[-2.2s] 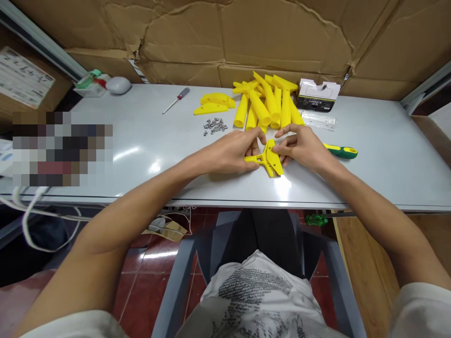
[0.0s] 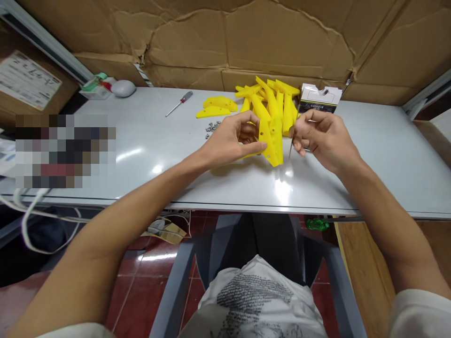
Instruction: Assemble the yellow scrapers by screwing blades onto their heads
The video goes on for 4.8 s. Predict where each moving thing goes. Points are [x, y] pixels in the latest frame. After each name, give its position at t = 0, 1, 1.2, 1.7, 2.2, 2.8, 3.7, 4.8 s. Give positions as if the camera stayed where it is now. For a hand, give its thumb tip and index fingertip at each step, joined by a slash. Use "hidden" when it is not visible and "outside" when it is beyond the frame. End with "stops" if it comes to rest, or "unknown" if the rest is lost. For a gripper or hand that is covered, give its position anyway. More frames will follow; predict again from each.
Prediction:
yellow scraper handle: [249, 150] [253, 154] [251, 153] [248, 147] [249, 147] [249, 148] [249, 147] [243, 144]
metal scraper blade: [292, 143] [281, 136] [280, 137] [276, 145] [278, 143] [280, 143] [278, 143] [275, 137]
left hand: [276, 152]/[258, 132] [283, 161]/[260, 147] [282, 160]/[261, 149] [278, 155]/[263, 138] [279, 150]/[263, 144] [285, 157]/[253, 154] [281, 152]/[266, 148] [278, 148]/[262, 146]
right hand: [287, 123]/[300, 128] [265, 145]/[282, 142] [265, 148]/[284, 147] [261, 150]/[272, 153] [265, 145]/[274, 146] [264, 145]/[280, 144] [265, 136]/[278, 145] [262, 148]/[275, 149]

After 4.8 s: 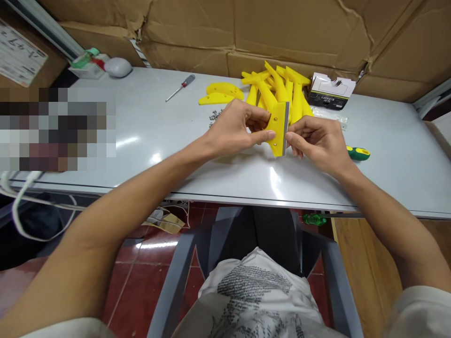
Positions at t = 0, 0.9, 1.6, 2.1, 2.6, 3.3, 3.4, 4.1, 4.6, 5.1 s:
yellow scraper handle: [250, 134] [197, 95] [223, 112] [250, 135] [251, 137] [203, 102] [204, 103] [233, 153] [240, 141] [243, 136]
yellow clamp plate: [278, 130] [210, 63] [250, 84] [279, 129] [278, 130] [221, 71] [221, 73] [269, 121] [269, 120] [271, 126]
metal scraper blade: [286, 129] [218, 56] [260, 81] [290, 129] [287, 130] [227, 65] [227, 67] [278, 120] [278, 120] [280, 128]
small metal screw: hidden hidden hidden hidden hidden hidden hidden [267, 116] [268, 120] [271, 125]
left hand: [289, 140]/[269, 138] [228, 68]/[211, 71] [258, 102]/[238, 60] [291, 148]/[268, 109] [288, 147]/[265, 116] [238, 80]/[217, 68] [238, 81]/[216, 68] [279, 134]/[261, 118] [288, 133]/[263, 121] [267, 130]/[263, 123]

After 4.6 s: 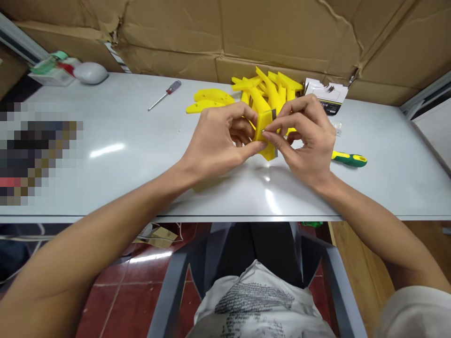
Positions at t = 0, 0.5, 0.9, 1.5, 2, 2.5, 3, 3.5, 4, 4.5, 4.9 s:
yellow scraper handle: [234, 155] [237, 148] [235, 151] [232, 153] [233, 154] [231, 152] [227, 146] [229, 146] [232, 146] stops
yellow clamp plate: [265, 131] [267, 136] [269, 142] [281, 176] [281, 177] [280, 177] [277, 169] stops
metal scraper blade: [275, 131] [276, 138] [276, 143] [287, 177] [286, 176] [285, 176] [283, 169] stops
green and yellow screwdriver: [338, 157] [338, 157] [338, 157] [391, 132] [335, 144] [337, 131] [306, 112] [318, 124] [322, 114] [315, 121] [317, 121]
small metal screw: [264, 132] [268, 137] [272, 151] [276, 168] [280, 179] [277, 177] [274, 169] [275, 169] [279, 163] [277, 168] [277, 167]
left hand: [287, 147]/[258, 132] [263, 141]/[258, 133] [265, 145]/[265, 137] [278, 178]/[275, 176] [273, 178]/[272, 176] [272, 177]/[271, 176] [268, 169]/[264, 169] [270, 170]/[265, 167] stops
right hand: [267, 128]/[264, 134] [256, 135]/[273, 127] [287, 132]/[289, 131] [423, 118]/[420, 110] [350, 132]/[349, 100] [333, 123]/[336, 85] [337, 64]/[320, 62] [344, 83]/[341, 73] [380, 81]/[357, 54] [355, 78]/[343, 64] [342, 97]/[343, 69]

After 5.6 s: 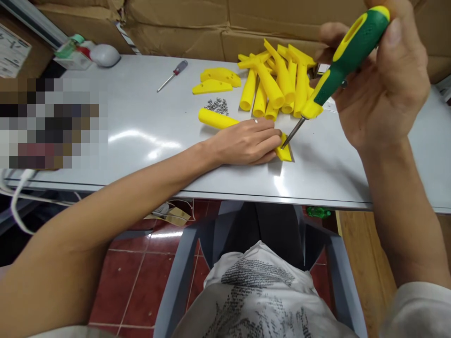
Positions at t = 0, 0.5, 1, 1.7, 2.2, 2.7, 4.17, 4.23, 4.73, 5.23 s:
yellow scraper handle: [237, 125] [237, 125] [241, 129] [242, 130] [247, 131] [252, 129] [257, 128] stops
yellow clamp plate: [283, 148] [282, 147] [286, 152] [285, 144] [282, 140] [288, 139] [294, 137] stops
metal scraper blade: [290, 148] [290, 148] [294, 153] [292, 145] [288, 140] [294, 140] [302, 137] stops
green and yellow screwdriver: [328, 84] [326, 76] [327, 84] [311, 99] [309, 99] [316, 99] [323, 91] stops
left hand: [274, 149]/[275, 148] [274, 154]/[278, 144] [277, 154]/[285, 147] [274, 143]/[287, 137] [263, 137]/[265, 129] [254, 135]/[262, 125] [263, 135]/[264, 129] [263, 135]/[265, 129] [262, 137]/[260, 130] [259, 136]/[259, 130]
right hand: [399, 24]/outside [353, 55]/[367, 1] [354, 61]/[367, 14] [343, 70]/[349, 34] [339, 97]/[341, 34] [338, 93]/[332, 24] [332, 109]/[339, 23] [328, 112]/[333, 29] [308, 140]/[339, 31] [407, 61]/outside

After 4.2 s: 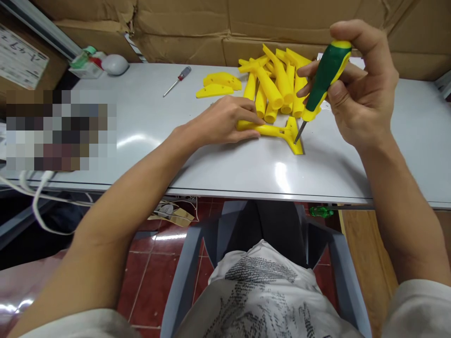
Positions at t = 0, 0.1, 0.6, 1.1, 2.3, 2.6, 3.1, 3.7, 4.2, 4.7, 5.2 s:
yellow scraper handle: [258, 129] [258, 129] [258, 130] [258, 130] [257, 130] [257, 131] [256, 129] [255, 128] [256, 127] [257, 140] [253, 130]
yellow clamp plate: [294, 136] [294, 136] [293, 135] [292, 135] [292, 136] [293, 135] [290, 136] [290, 138] [290, 139] [290, 138] [283, 142]
metal scraper blade: [301, 136] [300, 136] [299, 135] [299, 135] [298, 135] [299, 134] [297, 136] [296, 138] [297, 140] [296, 136] [290, 142]
green and yellow screwdriver: [318, 92] [318, 92] [319, 93] [321, 92] [331, 94] [331, 89] [323, 93] [318, 95] [314, 97] [317, 91] [312, 94]
left hand: [264, 135]/[265, 129] [264, 135]/[265, 129] [262, 137]/[261, 131] [260, 136]/[260, 130] [256, 134]/[256, 128] [256, 134]/[258, 132] [254, 132]/[257, 129] [258, 130]/[259, 128] [260, 130]/[262, 127] [266, 144]/[270, 138] [255, 130]/[266, 129]
right hand: [326, 108]/[330, 29] [323, 111]/[325, 35] [305, 138]/[330, 38] [392, 63]/outside [315, 122]/[334, 38] [319, 123]/[343, 40] [315, 124]/[338, 37] [314, 129]/[324, 40] [316, 148]/[335, 39] [293, 113]/[333, 30] [326, 115]/[333, 30]

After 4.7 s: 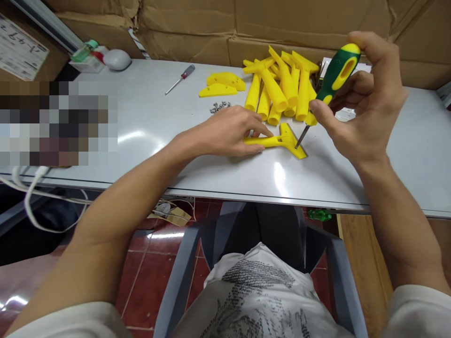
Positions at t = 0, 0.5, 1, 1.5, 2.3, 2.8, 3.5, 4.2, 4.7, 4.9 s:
yellow scraper handle: [259, 142] [256, 131] [256, 132] [257, 131] [259, 132] [258, 130] [257, 129] [258, 127] [263, 140] [261, 139]
yellow clamp plate: [292, 141] [285, 144] [285, 145] [286, 145] [287, 145] [285, 148] [284, 149] [283, 149] [293, 147] [292, 148]
metal scraper blade: [299, 139] [292, 146] [291, 146] [292, 146] [294, 146] [292, 150] [291, 151] [289, 151] [299, 146] [299, 149]
green and yellow screwdriver: [323, 96] [320, 99] [315, 104] [312, 107] [335, 94] [313, 105] [312, 106] [309, 108] [359, 79] [376, 69]
left hand: [268, 147]/[272, 140] [257, 132]/[269, 131] [258, 132]/[271, 131] [261, 130]/[269, 130] [262, 131]/[268, 131] [264, 131]/[269, 132] [263, 129]/[270, 130] [262, 129]/[269, 130] [268, 143]/[270, 141] [270, 142]/[272, 137]
right hand: [298, 117]/[343, 35] [333, 121]/[343, 35] [321, 128]/[326, 43] [310, 129]/[311, 50] [352, 135]/[401, 11] [321, 133]/[338, 41] [326, 136]/[341, 43] [319, 139]/[316, 56] unknown

